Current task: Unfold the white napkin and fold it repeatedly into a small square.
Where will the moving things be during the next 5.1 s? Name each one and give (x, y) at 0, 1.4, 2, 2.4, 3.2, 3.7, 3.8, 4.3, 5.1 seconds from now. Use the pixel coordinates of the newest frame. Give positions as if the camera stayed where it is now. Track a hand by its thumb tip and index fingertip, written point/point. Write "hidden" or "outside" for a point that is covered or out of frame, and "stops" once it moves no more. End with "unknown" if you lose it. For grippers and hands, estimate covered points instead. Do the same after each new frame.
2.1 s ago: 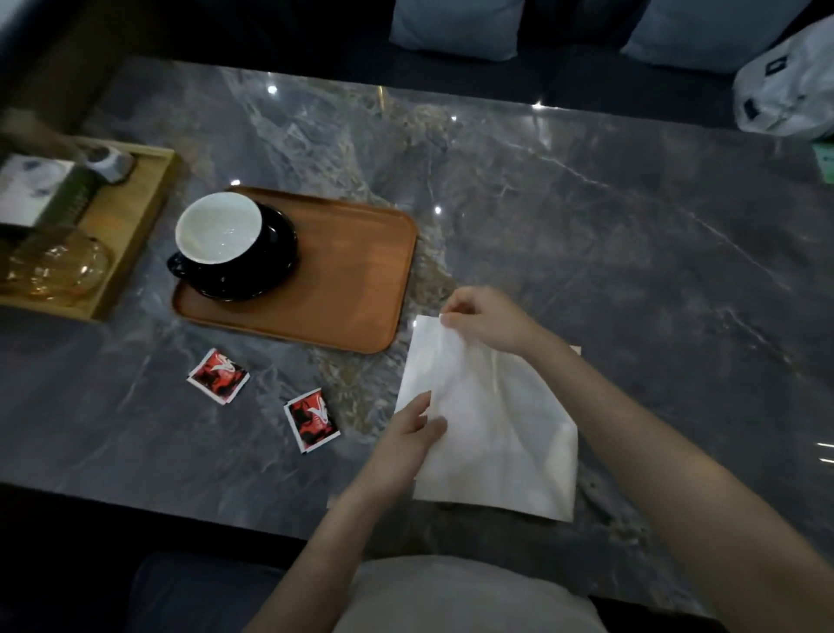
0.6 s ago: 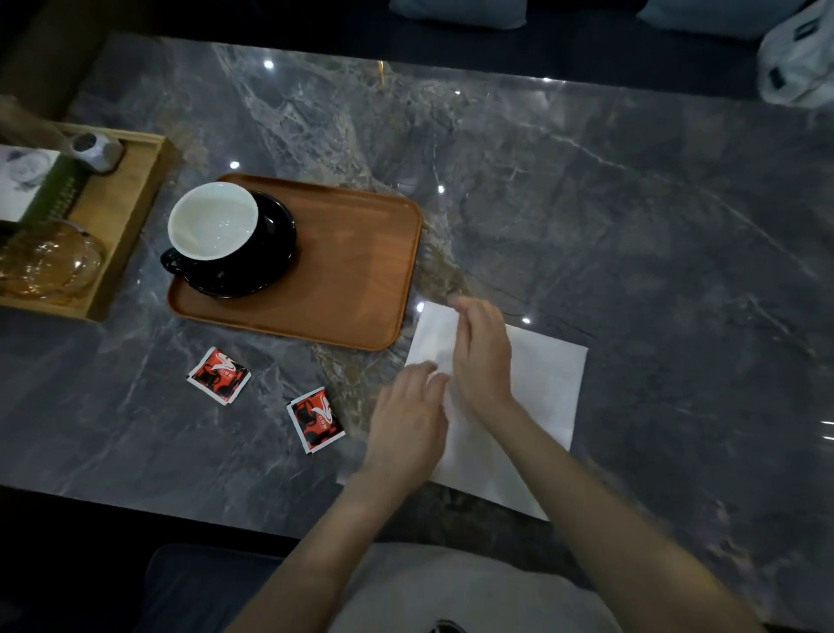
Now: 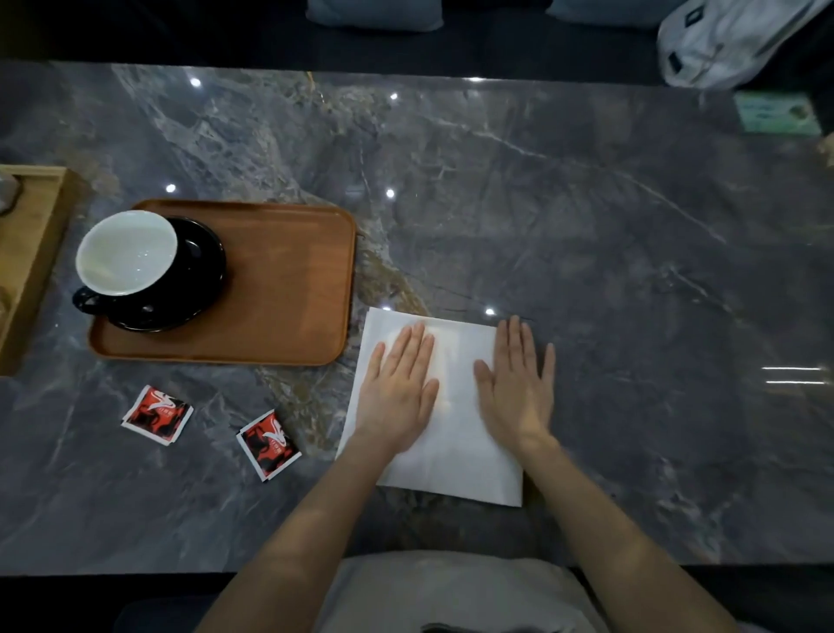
white napkin: (446, 407) (438, 407) (442, 407) (442, 407) (437, 404) (437, 409) (438, 413) (444, 447) (437, 448)
left hand: (429, 378)/(420, 341) (449, 430)/(444, 387) (390, 428)/(377, 382) (399, 425)/(380, 377) (394, 355)/(405, 306) (396, 348)/(397, 329) (397, 344)/(396, 331) (390, 429)/(406, 398) (361, 477)/(390, 436)
right hand: (486, 356)/(510, 321) (475, 388)/(500, 345) (388, 435)/(396, 395) (475, 435)/(497, 391) (495, 364)/(488, 313) (495, 359)/(490, 344) (497, 353)/(490, 348) (529, 433)/(512, 391) (524, 478)/(501, 434)

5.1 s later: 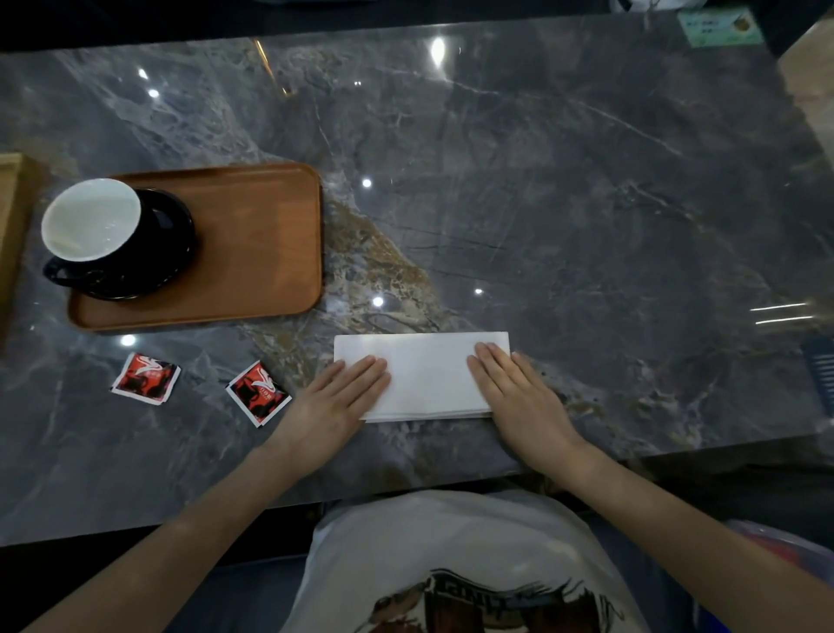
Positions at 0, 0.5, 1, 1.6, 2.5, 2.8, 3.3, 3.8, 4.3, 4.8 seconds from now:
white napkin: (422, 376) (427, 374) (423, 375) (433, 373) (422, 325) (431, 324) (428, 324) (426, 323) (421, 318) (378, 316)
left hand: (352, 412)/(376, 373) (420, 367)/(413, 347) (424, 372)/(412, 330) (373, 375)/(355, 332) (390, 324)/(373, 293) (440, 333)/(419, 288) (465, 348)/(418, 287) (443, 323)/(412, 279) (466, 351)/(419, 288) (451, 341)/(381, 276)
right hand: (509, 392)/(484, 360) (443, 355)/(441, 346) (428, 351)/(444, 310) (359, 367)/(370, 318) (464, 306)/(489, 267) (468, 306)/(496, 271) (480, 289)/(483, 294) (484, 286)/(479, 292) (457, 265)/(451, 255) (390, 253)/(386, 277)

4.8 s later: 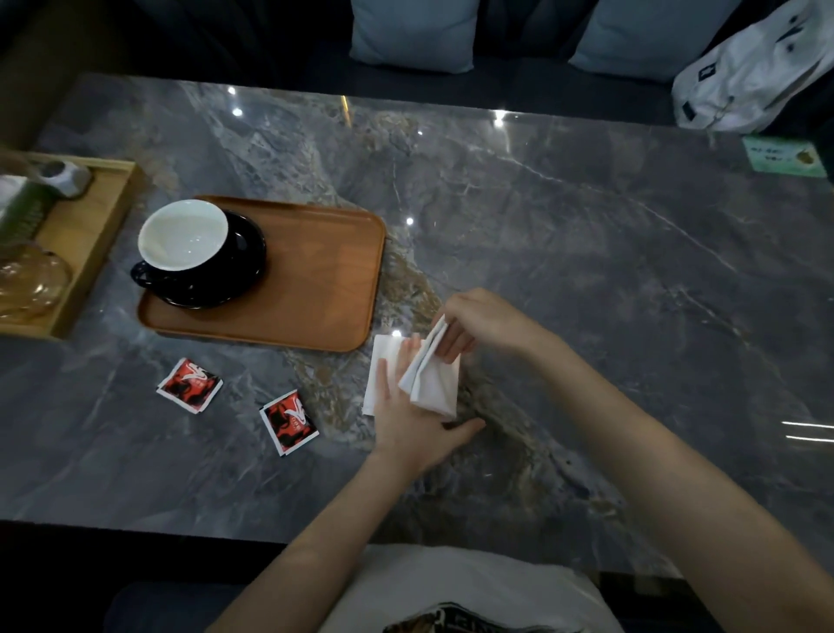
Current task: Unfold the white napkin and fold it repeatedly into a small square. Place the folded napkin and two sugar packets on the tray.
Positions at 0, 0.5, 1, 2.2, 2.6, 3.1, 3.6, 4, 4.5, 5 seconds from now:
white napkin: (422, 375) (414, 377) (410, 371) (401, 376) (401, 376) (405, 374) (406, 374) (402, 357) (317, 260) (337, 242)
left hand: (488, 414)/(430, 334) (407, 391)/(383, 377) (392, 378)/(387, 385) (371, 384)/(363, 388) (370, 383)/(361, 386) (378, 382)/(363, 387) (371, 381)/(358, 386) (371, 362)/(342, 363) (299, 243)/(323, 235) (306, 206)/(301, 208)
right hand: (446, 317)/(435, 337) (400, 330)/(406, 337) (381, 332)/(382, 337) (416, 343)/(426, 315) (403, 370)/(433, 335) (396, 424)/(408, 379) (425, 376)/(443, 354) (421, 343)/(440, 327) (328, 232)/(339, 214) (350, 236)/(359, 244)

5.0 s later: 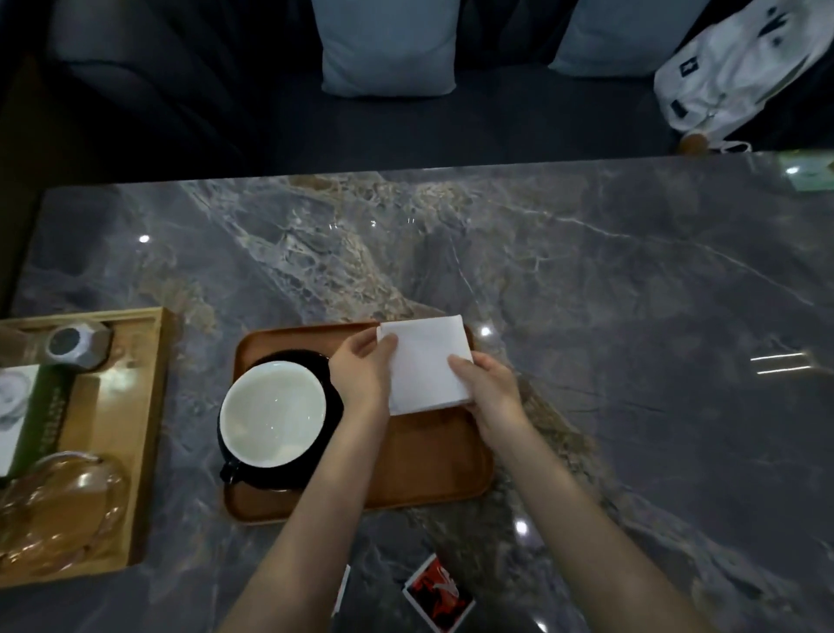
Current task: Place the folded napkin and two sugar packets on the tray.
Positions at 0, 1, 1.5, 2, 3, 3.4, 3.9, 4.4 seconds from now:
red and black sugar packet: (341, 590) (341, 590) (341, 590) (313, 595) (400, 516) (447, 479) stops
red and black sugar packet: (439, 594) (439, 594) (439, 594) (432, 587) (448, 470) hidden hidden hidden
left hand: (390, 336)/(377, 332) (397, 347)/(374, 327) (372, 507)/(373, 500) (314, 610)/(299, 556) (397, 506)/(400, 487) (438, 470)/(439, 450) (440, 463)/(439, 439) (440, 465)/(429, 446)
right hand: (446, 360)/(448, 359) (460, 373)/(464, 352) (441, 541)/(442, 524) (424, 604)/(437, 547) (446, 464)/(441, 450) (466, 431)/(442, 432) (460, 459)/(446, 439) (462, 459)/(445, 433)

